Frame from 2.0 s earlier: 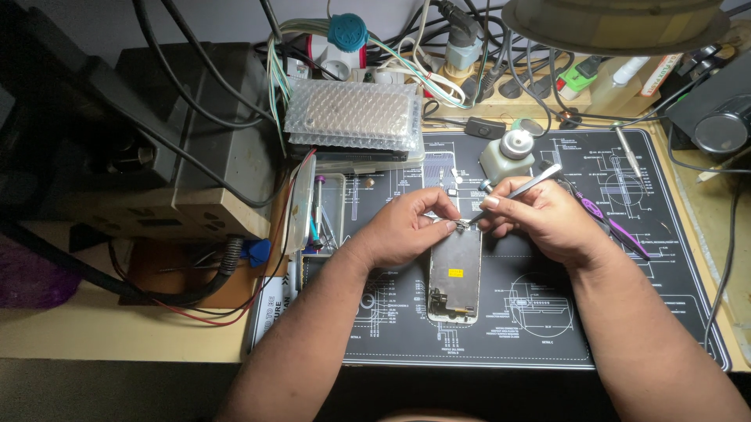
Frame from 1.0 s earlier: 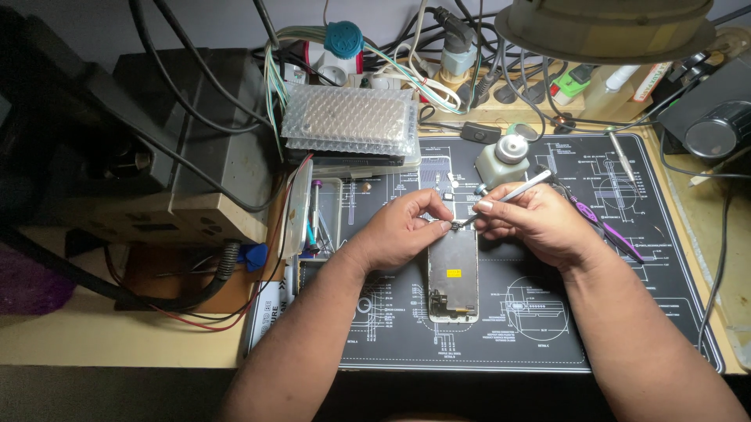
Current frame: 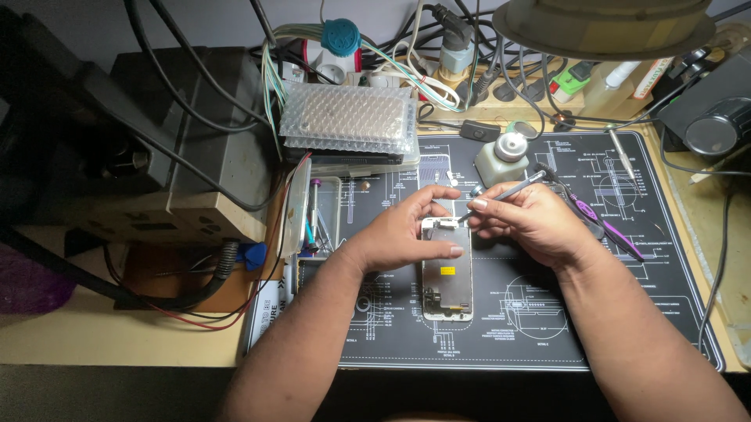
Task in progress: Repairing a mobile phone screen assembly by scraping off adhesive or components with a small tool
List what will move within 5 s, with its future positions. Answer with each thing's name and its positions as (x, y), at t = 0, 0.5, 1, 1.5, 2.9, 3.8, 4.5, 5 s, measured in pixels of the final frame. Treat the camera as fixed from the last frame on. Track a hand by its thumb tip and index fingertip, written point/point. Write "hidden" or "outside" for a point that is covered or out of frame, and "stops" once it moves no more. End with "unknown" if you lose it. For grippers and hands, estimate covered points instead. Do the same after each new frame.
left hand: (454, 250)/(457, 201) (445, 243)/(460, 216) (446, 243)/(461, 215) (447, 245)/(462, 216) (447, 245)/(461, 216) (450, 245)/(463, 212) (447, 240)/(463, 207) (447, 239)/(462, 205)

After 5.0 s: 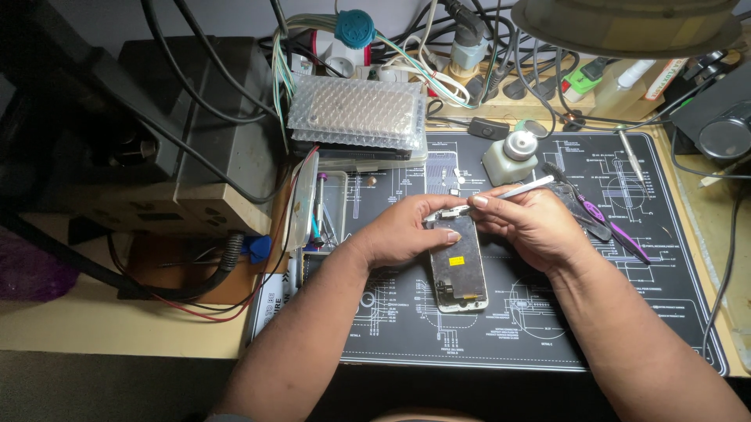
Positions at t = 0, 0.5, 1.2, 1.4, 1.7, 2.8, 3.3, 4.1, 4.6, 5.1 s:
left hand: (454, 236)/(470, 203) (456, 233)/(471, 198) (460, 231)/(473, 196) (459, 230)/(472, 195) (459, 228)/(472, 192) stops

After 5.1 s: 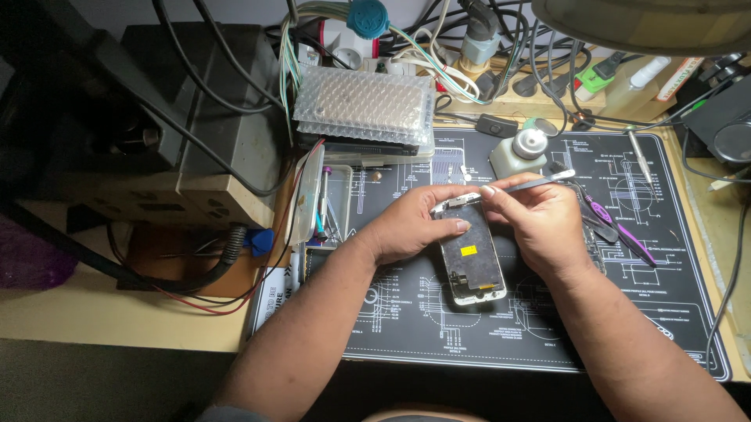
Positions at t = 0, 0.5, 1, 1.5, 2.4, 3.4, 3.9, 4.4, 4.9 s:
white phone screen assembly with yellow sticker: (468, 249) (466, 251) (466, 249) (466, 249) (457, 253) (437, 267) (438, 265) (446, 259) (472, 256)
slim metal scraping tool: (524, 185) (523, 188) (519, 189) (515, 189) (527, 186) (474, 168) (481, 170) (542, 209) (553, 202)
small flex cable component: (458, 202) (456, 204) (454, 202) (455, 203) (453, 196) (423, 177) stops
left hand: (468, 223)/(482, 185) (467, 224)/(482, 187) (467, 225)/(482, 188) (467, 224)/(481, 185) (454, 232)/(458, 192) (433, 235)/(411, 172) (437, 223)/(427, 174) (432, 251)/(440, 160) (470, 260)/(488, 198)
right hand: (485, 189)/(490, 187) (482, 194)/(487, 190) (480, 192)/(483, 191) (480, 194)/(484, 192) (497, 182)/(500, 181) (447, 166)/(455, 169) (458, 166)/(466, 172) (521, 218)/(520, 207) (523, 242)/(508, 214)

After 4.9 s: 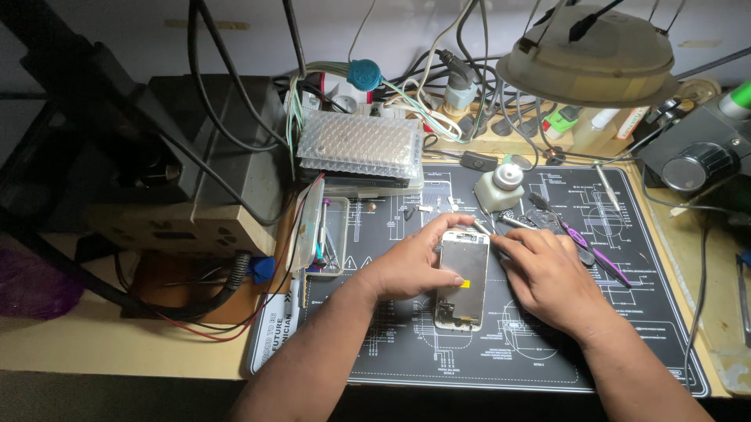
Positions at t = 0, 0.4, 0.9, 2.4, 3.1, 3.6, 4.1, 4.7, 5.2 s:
white phone screen assembly with yellow sticker: (462, 280) (445, 238) (439, 232) (470, 257) (464, 252) (450, 246) stops
slim metal scraping tool: (526, 226) (543, 227) stops
left hand: (460, 283)/(475, 227) (444, 212)/(450, 211) (411, 194)/(462, 204) (461, 226)/(497, 250) (449, 212)/(491, 233) (432, 204)/(480, 215) (433, 207)/(476, 214) (434, 204)/(478, 230) (437, 204)/(477, 238)
right hand: (509, 268)/(495, 241) (507, 267)/(500, 242) (482, 280)/(482, 259) (484, 266)/(501, 239) (478, 275)/(495, 229) (475, 286)/(480, 283) (478, 286)/(483, 291) (473, 295)/(484, 299) (475, 299)/(484, 302)

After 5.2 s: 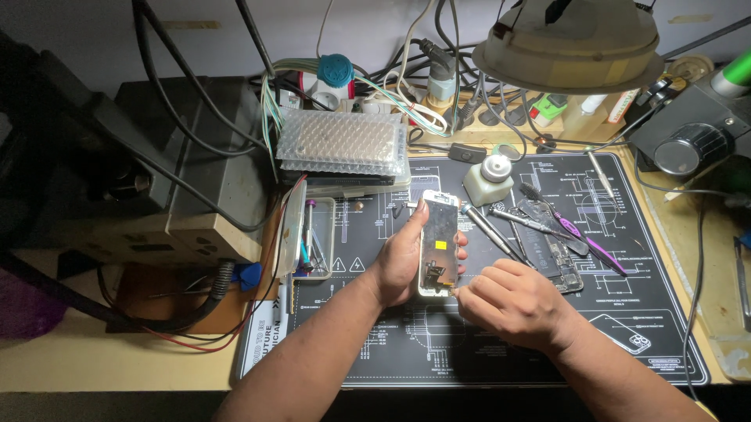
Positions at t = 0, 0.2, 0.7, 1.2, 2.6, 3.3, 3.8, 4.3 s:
left hand: (421, 199)/(463, 232) (427, 200)/(464, 238) (435, 205)/(471, 242) (443, 204)/(459, 199) (426, 194)/(422, 186) (423, 195)/(420, 185) stops
right hand: (461, 296)/(471, 298) (461, 297)/(470, 301) (463, 286)/(473, 290) (481, 251)/(475, 250) (468, 279)/(462, 274) stops

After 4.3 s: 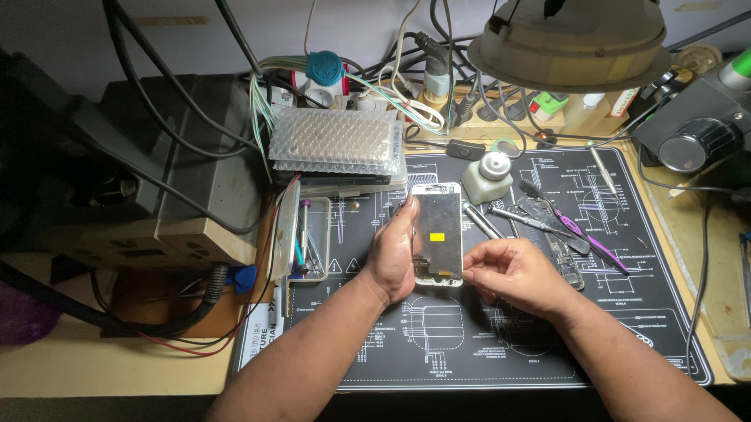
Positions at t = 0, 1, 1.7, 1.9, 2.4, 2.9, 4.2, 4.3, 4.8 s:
white phone screen assembly with yellow sticker: (437, 234) (435, 234) (455, 262) (454, 261) (461, 257) (459, 249) (445, 238) stops
left hand: (417, 197)/(416, 183) (410, 197)/(455, 200) (452, 224)/(471, 210) (448, 226)/(479, 215) (446, 226)/(473, 207) (442, 218)/(458, 188) (427, 208)/(440, 182) (429, 210)/(442, 182) (433, 213)/(448, 184)
right hand: (468, 279)/(462, 274) (466, 271)/(464, 266) (479, 246)/(487, 226) (478, 251)/(491, 228) (475, 241)/(480, 232) (473, 261)/(469, 258) (455, 282)/(464, 286) stops

